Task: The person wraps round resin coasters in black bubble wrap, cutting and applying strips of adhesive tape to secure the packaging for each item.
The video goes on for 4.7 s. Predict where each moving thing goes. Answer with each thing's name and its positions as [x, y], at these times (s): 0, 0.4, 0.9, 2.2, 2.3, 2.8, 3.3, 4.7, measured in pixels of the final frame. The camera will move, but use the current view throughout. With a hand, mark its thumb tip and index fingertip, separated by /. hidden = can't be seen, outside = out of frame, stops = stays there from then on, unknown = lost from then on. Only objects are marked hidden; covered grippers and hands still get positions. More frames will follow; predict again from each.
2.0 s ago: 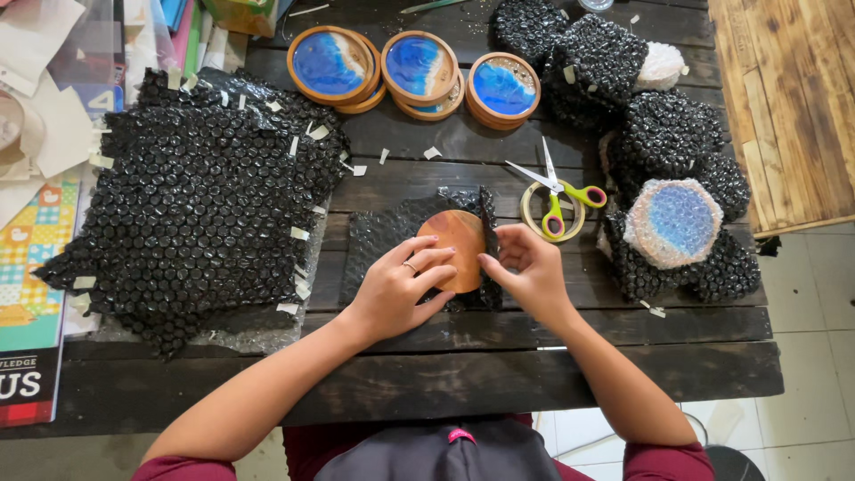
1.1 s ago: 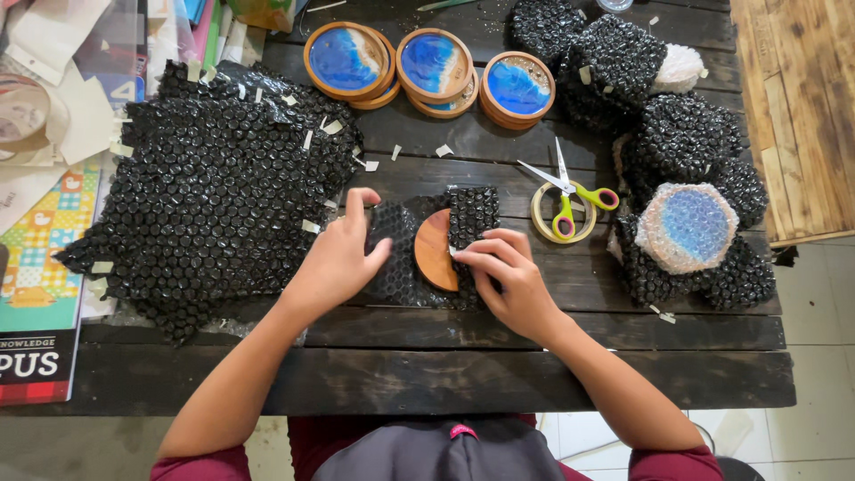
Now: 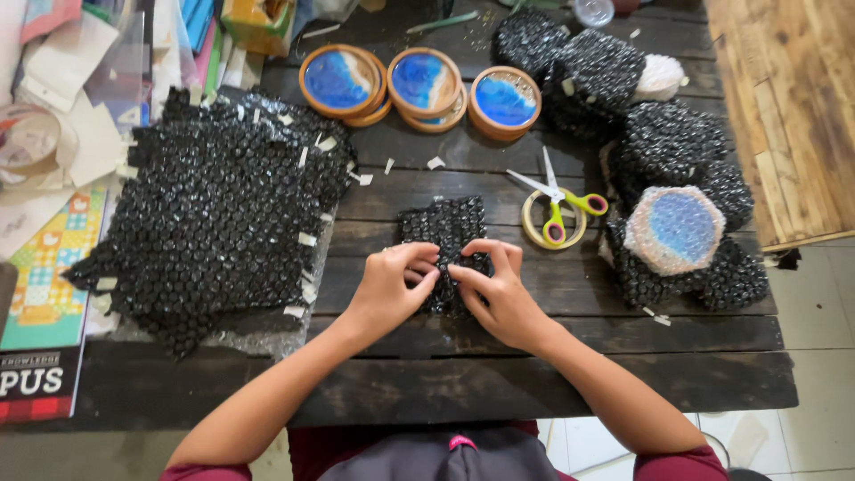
left hand: [436, 274]/[438, 250] [444, 291]/[438, 249] [446, 308]/[454, 264] [435, 279]/[443, 264] [436, 280]/[440, 262] [436, 278]/[446, 258] [438, 279]/[448, 248] [436, 277]/[442, 249]
right hand: [463, 284]/[448, 271] [447, 294]/[453, 267] [461, 286]/[462, 281] [485, 267]/[488, 271] [488, 266]/[489, 270] [475, 271]/[476, 273] [451, 296]/[468, 274] [464, 297]/[461, 290]

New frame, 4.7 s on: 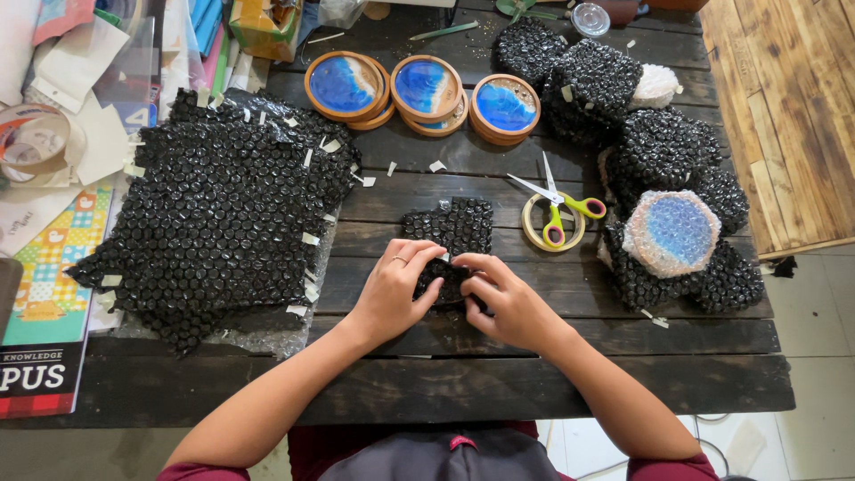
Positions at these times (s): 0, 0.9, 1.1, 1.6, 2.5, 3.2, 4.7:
left hand: [437, 278]/[443, 250] [438, 279]/[443, 251] [437, 278]/[443, 250] [437, 277]/[439, 252] [436, 278]/[439, 244] [435, 282]/[433, 239] [415, 265]/[435, 250]
right hand: [465, 298]/[462, 290] [477, 285]/[477, 280] [479, 283]/[482, 284] [470, 299]/[472, 302] [468, 296]/[452, 267] [437, 308]/[436, 260] [432, 318]/[444, 258]

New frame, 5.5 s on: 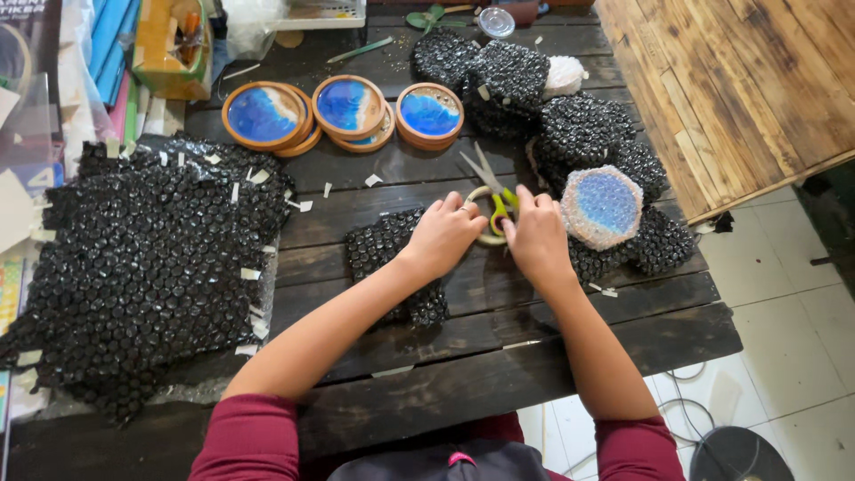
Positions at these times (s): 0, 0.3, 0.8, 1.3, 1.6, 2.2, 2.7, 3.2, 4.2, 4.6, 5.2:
yellow-green handled scissors: [496, 190] [505, 173] [495, 200] [488, 215] [480, 221] [485, 223] [522, 208] [544, 193] [457, 239] [509, 206] [525, 198]
roll of cream adhesive tape: [492, 216] [475, 196] [457, 182] [467, 199] [473, 201] [471, 212] [473, 202] [452, 187] [470, 197] [467, 199] [482, 199]
left hand: [474, 229]/[475, 228] [454, 204]/[461, 201] [452, 201]/[456, 197] [458, 206]/[451, 187] [450, 200]/[448, 198] [444, 207]/[441, 206] [437, 186]/[441, 191] [415, 173]/[423, 173] [436, 191]/[426, 182] [444, 189]/[450, 177] [456, 203]/[459, 204]
right hand: [506, 224]/[520, 187] [504, 202]/[508, 184] [460, 232]/[480, 203] [452, 230]/[469, 214] [455, 231]/[470, 217] [465, 235]/[476, 219] [487, 227]/[500, 212] [492, 203]/[507, 196] [445, 274]/[427, 260] [488, 212]/[498, 201] [497, 204]/[512, 192]

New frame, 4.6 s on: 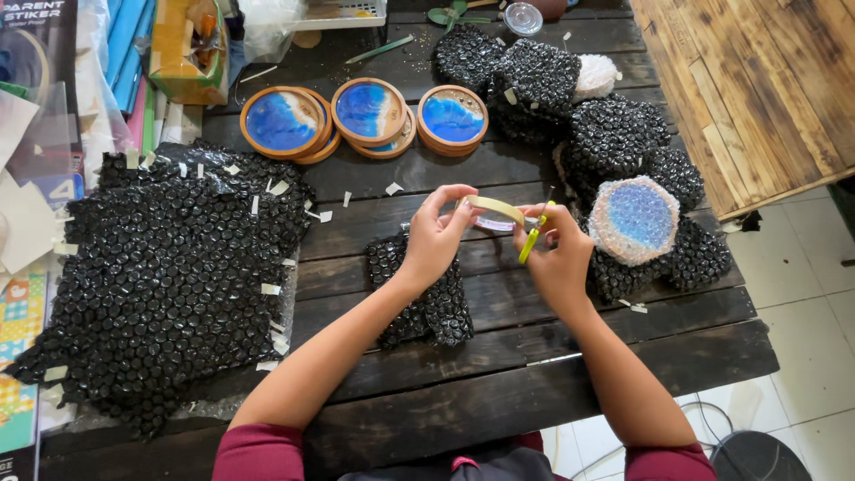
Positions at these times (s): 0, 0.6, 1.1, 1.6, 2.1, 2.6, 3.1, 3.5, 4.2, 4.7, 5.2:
yellow-green handled scissors: [540, 224] [557, 215] [547, 224] [491, 258] [498, 247] [500, 245] [566, 219] [529, 226] [505, 240] stops
roll of cream adhesive tape: [493, 214] [509, 214] [495, 182] [500, 187] [520, 215] [513, 211] [509, 227] [515, 233] stops
small strip of tape: hidden hidden hidden hidden hidden hidden hidden hidden hidden [423, 327] [415, 300]
left hand: [470, 203]/[475, 190] [482, 217]/[485, 218] [460, 190]/[466, 187] [457, 194]/[456, 191] [481, 214]/[481, 213] [473, 208]/[474, 208] [497, 248]/[499, 243] [485, 243]/[484, 240] [414, 314]/[412, 309] [420, 325]/[416, 322] [403, 296]/[402, 301]
right hand: [516, 227]/[527, 217] [526, 218]/[542, 207] [520, 257]/[502, 237] [488, 275]/[474, 285] [490, 270]/[484, 279] [502, 259]/[472, 265] [520, 235]/[543, 229] [528, 253]/[549, 229] [425, 327]/[423, 312] [423, 337]/[429, 324] [431, 302]/[425, 300]

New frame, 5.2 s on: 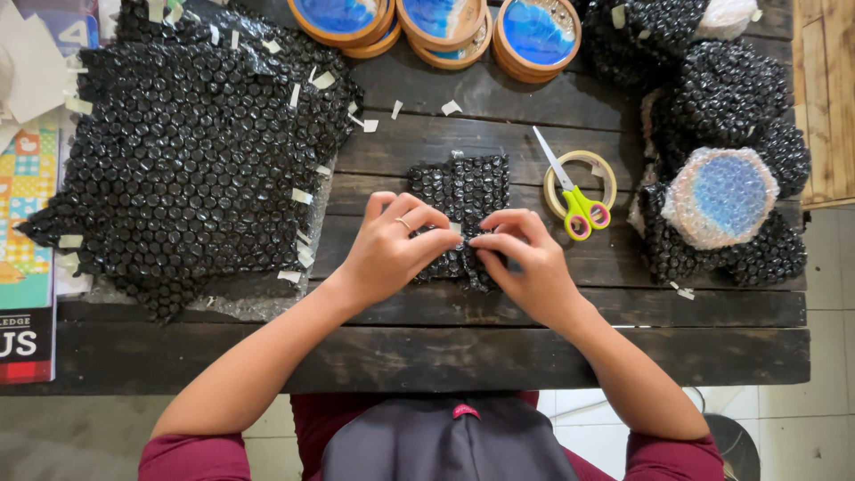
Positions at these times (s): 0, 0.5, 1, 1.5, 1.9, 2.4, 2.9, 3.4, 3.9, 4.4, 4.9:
small strip of tape: [466, 242] [463, 247] [465, 248] [459, 250] stops
left hand: [454, 235]/[452, 240] [454, 243]/[455, 252] [461, 249]/[453, 261] [454, 246]/[450, 257] [454, 270]/[446, 260] [455, 274]/[436, 267] [451, 277]/[439, 269] [452, 288]/[449, 268] [417, 255]/[436, 255] [430, 273]/[435, 274] [434, 262]/[436, 268]
right hand: [481, 247]/[475, 244] [474, 250]/[469, 247] [475, 251]/[471, 246] [477, 254]/[464, 251] [493, 255]/[465, 253] [480, 251]/[468, 259] [476, 252]/[462, 258] [499, 261]/[464, 261] [495, 259]/[489, 243] [477, 274]/[480, 264] [477, 277]/[477, 282]

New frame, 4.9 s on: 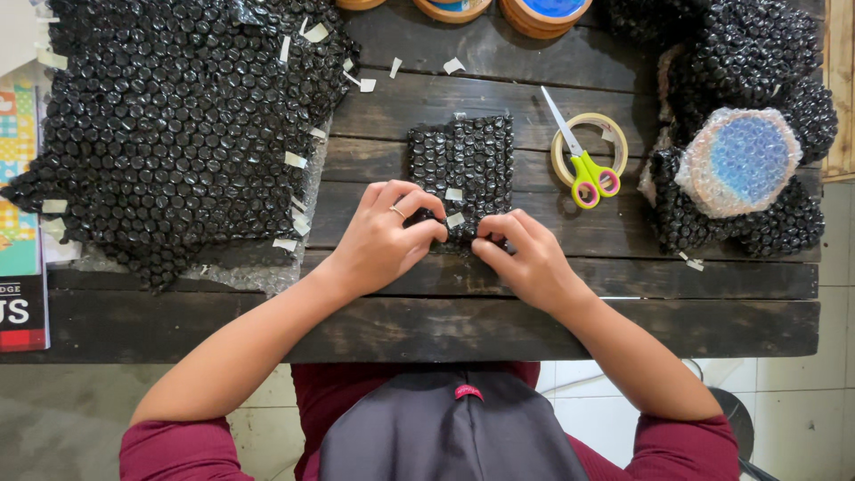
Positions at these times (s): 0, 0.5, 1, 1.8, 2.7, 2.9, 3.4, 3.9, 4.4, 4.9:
yellow-green handled scissors: [578, 156] [578, 156] [578, 156] [584, 159] [640, 157] [636, 162] [607, 196] [600, 204] [611, 210] [642, 198]
roll of cream adhesive tape: [589, 150] [589, 150] [589, 150] [589, 150] [579, 156] [562, 153] [569, 152] [552, 147] [549, 169] [556, 164]
left hand: [434, 228]/[436, 234] [447, 244]/[436, 242] [446, 250]/[434, 244] [505, 236]/[519, 227] [566, 188]/[610, 154] [559, 171]/[591, 158] [566, 177]/[571, 176] [568, 158]/[551, 162] [548, 142]/[548, 145] [539, 126]/[543, 134]
right hand: [479, 244]/[479, 249] [474, 254]/[479, 247] [496, 234]/[492, 236] [584, 199]/[614, 159] [592, 169]/[606, 148] [585, 174]/[601, 152] [552, 188]/[589, 163] [546, 191]/[581, 167] [567, 196]/[586, 178] [588, 190]/[610, 172]

